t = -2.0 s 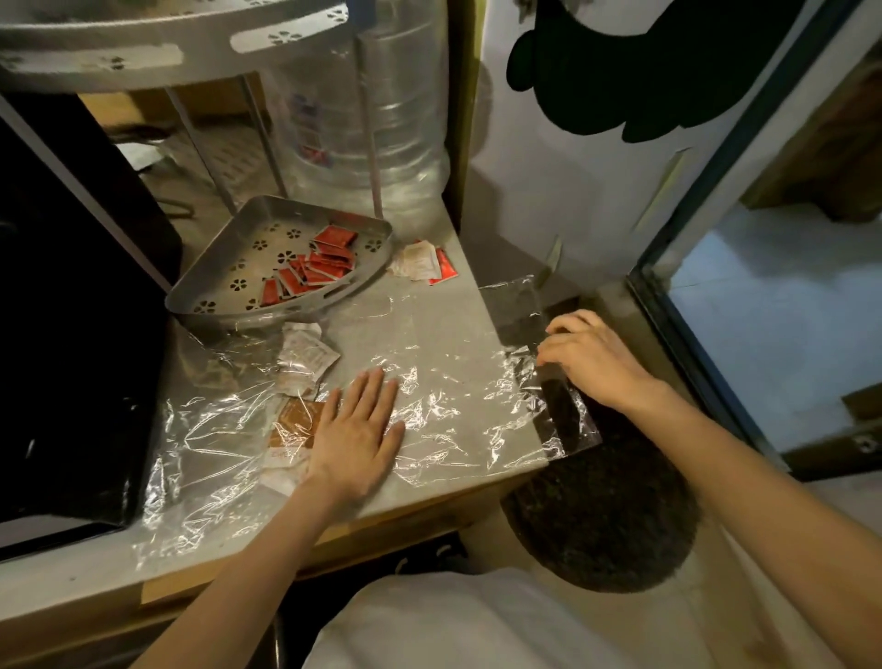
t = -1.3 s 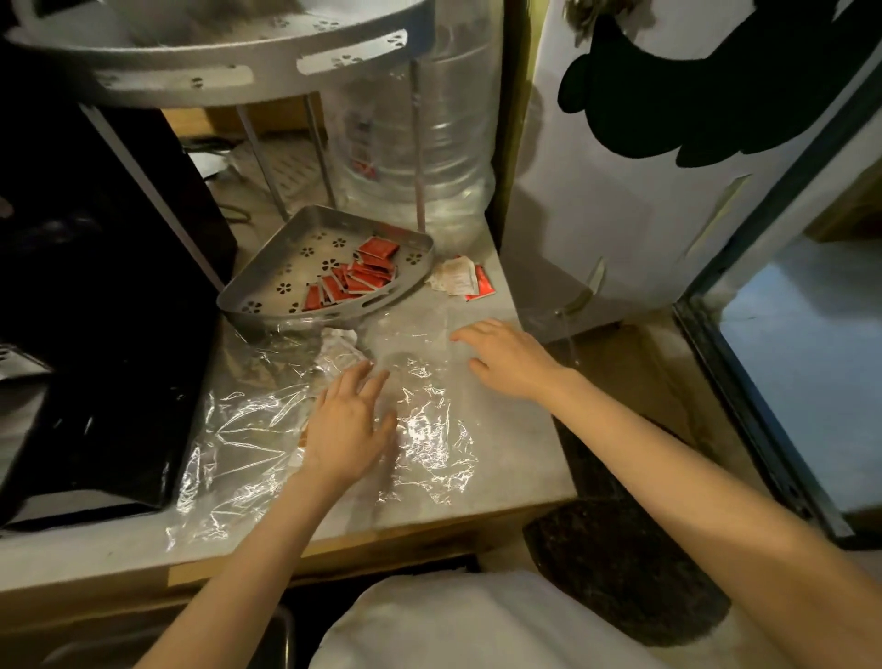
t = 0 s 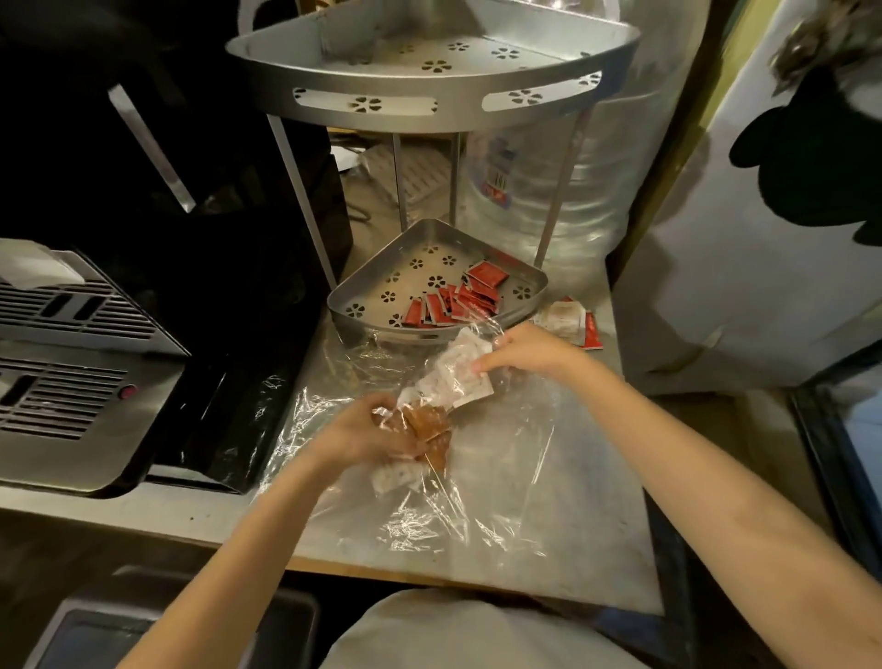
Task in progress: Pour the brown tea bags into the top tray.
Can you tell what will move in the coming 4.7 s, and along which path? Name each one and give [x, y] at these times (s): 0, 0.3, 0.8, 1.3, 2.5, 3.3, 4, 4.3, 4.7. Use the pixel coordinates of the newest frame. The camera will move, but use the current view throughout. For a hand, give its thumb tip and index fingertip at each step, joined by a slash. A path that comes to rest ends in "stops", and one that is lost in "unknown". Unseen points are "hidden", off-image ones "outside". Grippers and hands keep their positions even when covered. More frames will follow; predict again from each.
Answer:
smooth clear plastic bag: [462, 428] [450, 422] [496, 403] [544, 336] outside outside outside outside outside
bunch of brown and white tea bags: [431, 410] [448, 363] [486, 334] [571, 216] hidden hidden outside outside outside
left hand: [427, 451]/[412, 412] [413, 380]/[410, 378] [448, 353]/[457, 343] [481, 291]/[485, 289] outside unknown
right hand: [466, 369]/[497, 365] [506, 350]/[506, 349] [544, 341]/[539, 341] [626, 261]/[617, 248] outside outside outside outside outside

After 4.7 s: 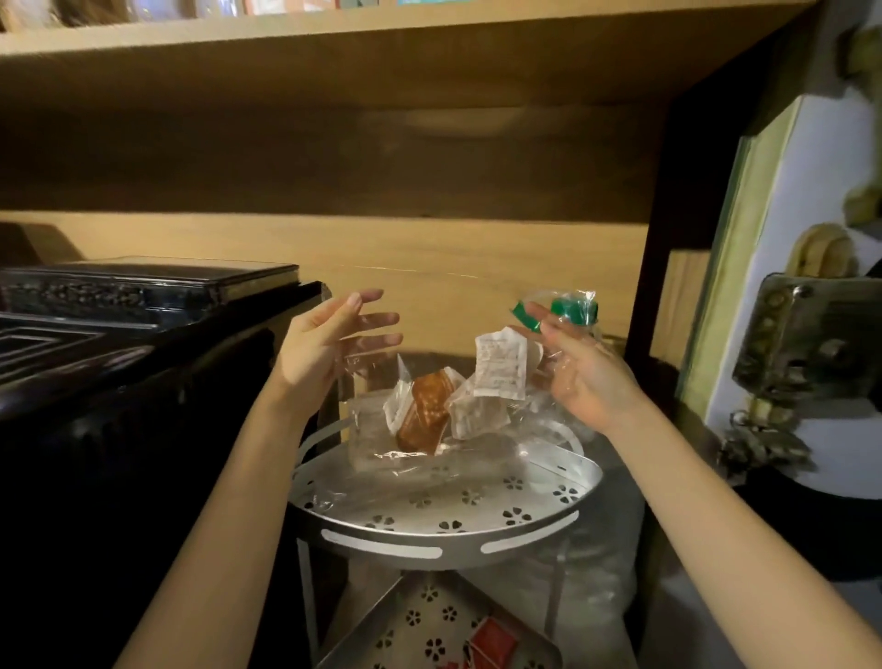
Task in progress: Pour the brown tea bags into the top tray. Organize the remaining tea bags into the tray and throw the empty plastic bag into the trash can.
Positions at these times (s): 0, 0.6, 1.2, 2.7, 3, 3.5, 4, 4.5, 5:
smooth clear plastic bag: [448, 386] [443, 374] [449, 395] [486, 243] [498, 239] [516, 319] outside outside outside
bunch of brown and white tea bags: [452, 397] [437, 465] [436, 456] [445, 495] stops
left hand: [361, 294]/[382, 293] [372, 295]/[368, 274] [390, 376]/[384, 367] [380, 269]/[390, 268] [378, 257]/[392, 255] [392, 327]/[421, 293] [384, 539]/[435, 528] outside outside
right hand: [537, 329]/[520, 310] [548, 297]/[531, 280] [534, 414]/[523, 390] [558, 301]/[552, 291] [568, 291]/[558, 284] [636, 323]/[614, 308] [734, 465]/[677, 501] outside/[596, 655] outside/[427, 665]

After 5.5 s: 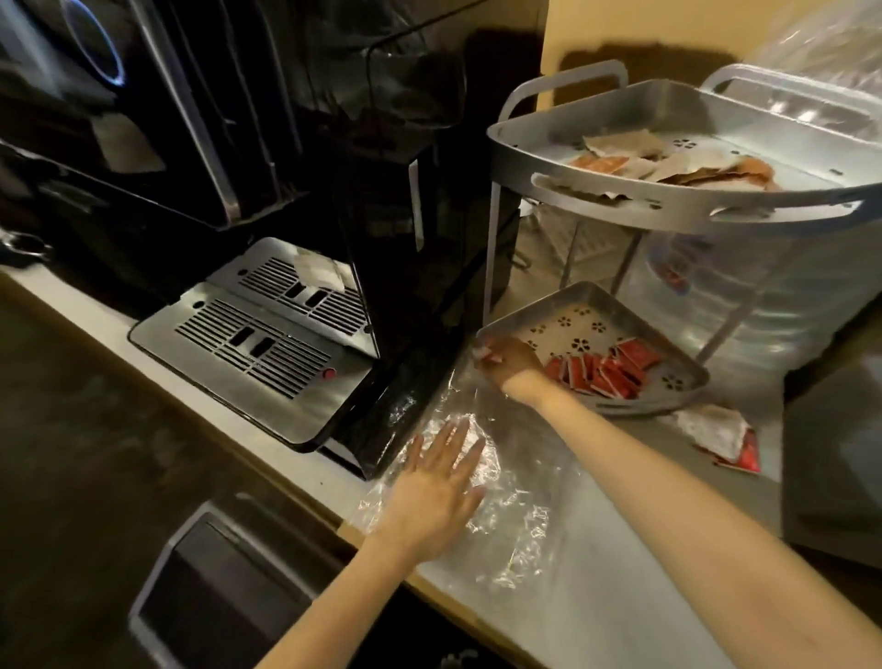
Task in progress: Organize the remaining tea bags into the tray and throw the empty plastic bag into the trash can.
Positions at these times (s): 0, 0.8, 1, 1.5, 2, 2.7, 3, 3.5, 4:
smooth clear plastic bag: [475, 483] [527, 419] stops
white tea bag: [721, 430] [721, 430] [721, 430] [721, 430] [722, 431] [753, 442] [817, 386] outside [718, 135]
beige tea bag: [696, 423] [696, 423] [696, 423] [696, 423] [696, 430] [690, 442] [750, 400] [827, 123] [656, 144]
left hand: [492, 485]/[486, 433] [494, 440]/[485, 433] [588, 392]/[580, 389] [726, 448]/[741, 408] [705, 443]/[717, 408] [685, 432]/[691, 419] [751, 400]/[771, 365] [818, 123]/[872, 70] [660, 130]/[664, 111]
right hand: [476, 360]/[475, 352] [542, 383]/[529, 366] [609, 390]/[593, 368] [728, 442]/[739, 408] [721, 438]/[742, 413] [757, 446]/[757, 433] [820, 389]/[815, 370] outside [718, 128]/[739, 110]

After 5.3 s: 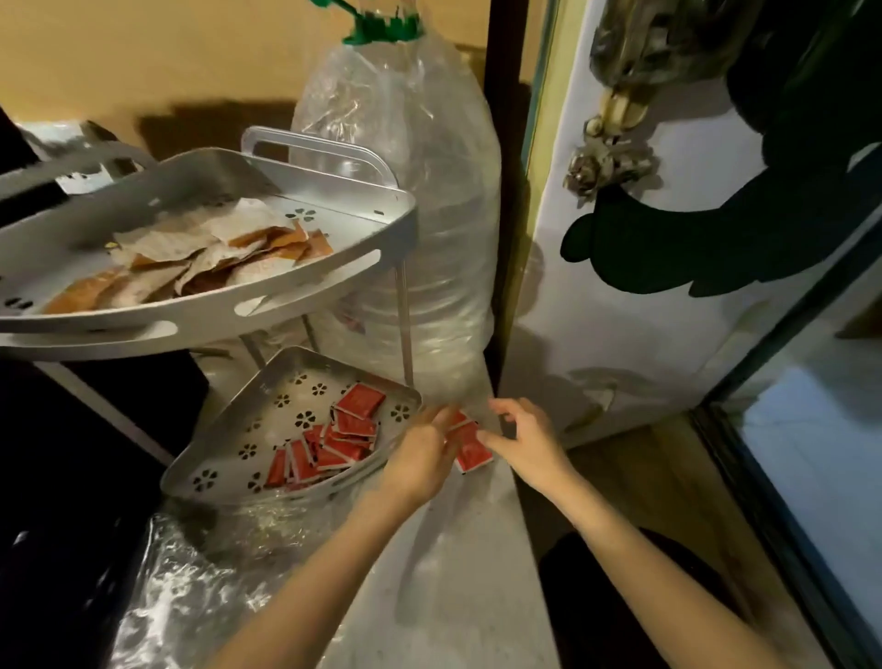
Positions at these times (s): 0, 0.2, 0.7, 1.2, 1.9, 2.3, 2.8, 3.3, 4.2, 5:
smooth clear plastic bag: [220, 586] [220, 586] [220, 586] [220, 586] [220, 586] [220, 586] [220, 586] [220, 586] outside [275, 622]
crinkled clear plastic bag: [207, 593] [207, 593] [207, 593] [207, 593] [207, 593] [207, 593] [207, 593] [207, 593] outside [255, 617]
red tea packet: [473, 448] [473, 448] [481, 449] [477, 450] [355, 396] [313, 420] [304, 407] stops
red tea packet: [458, 423] [458, 423] [470, 441] [464, 453] [305, 416] [296, 437] [284, 440] stops
left hand: [464, 433]/[462, 405] [472, 435]/[466, 417] [466, 434]/[465, 417] [474, 453]/[479, 426] [298, 408]/[295, 388] [280, 429]/[281, 428] [272, 422]/[285, 429] [192, 583]/[163, 542] [241, 642]/[170, 602] [218, 583]/[212, 555]
right hand: [476, 431]/[487, 402] [471, 444]/[482, 415] [469, 455]/[481, 434] [463, 473]/[478, 444] [343, 398]/[359, 378] [309, 413]/[325, 403] [326, 411]/[323, 401] [312, 530]/[332, 504] [258, 575]/[282, 561] [349, 512]/[371, 487]

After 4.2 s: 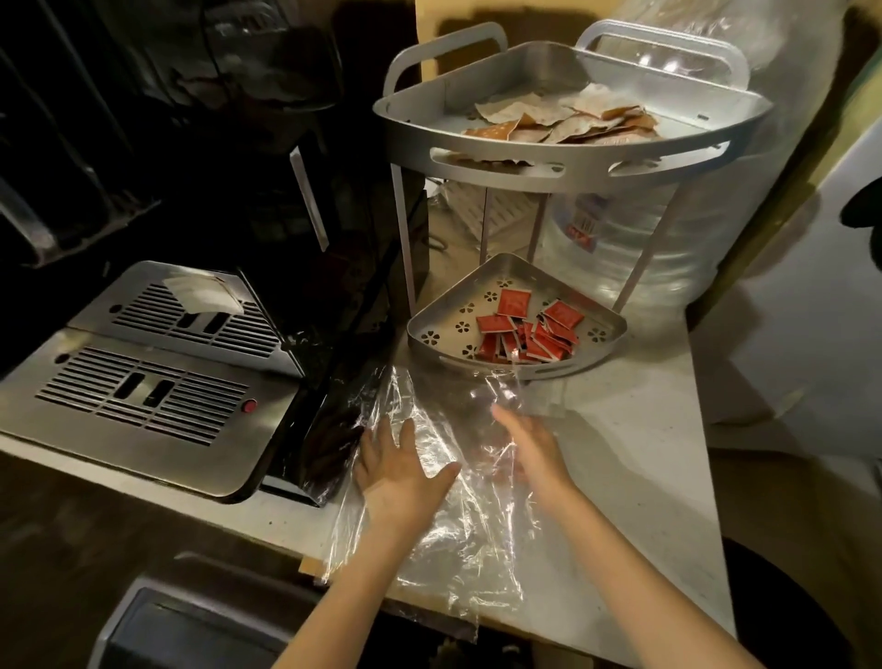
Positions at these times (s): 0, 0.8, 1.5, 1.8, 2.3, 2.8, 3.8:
smooth clear plastic bag: [448, 490] [542, 429] [542, 414] [539, 396] [526, 553] outside outside
crinkled clear plastic bag: [434, 490] [533, 419] [539, 413] [533, 395] [520, 563] outside outside
left hand: [457, 456]/[406, 412] [470, 400]/[459, 382] [493, 378]/[481, 335] [472, 367]/[472, 349] [441, 507]/[430, 500] outside outside
right hand: [486, 411]/[494, 412] [590, 381]/[595, 375] [620, 403]/[615, 346] [605, 379]/[607, 365] [582, 430]/[576, 425] [420, 659]/[398, 646] outside

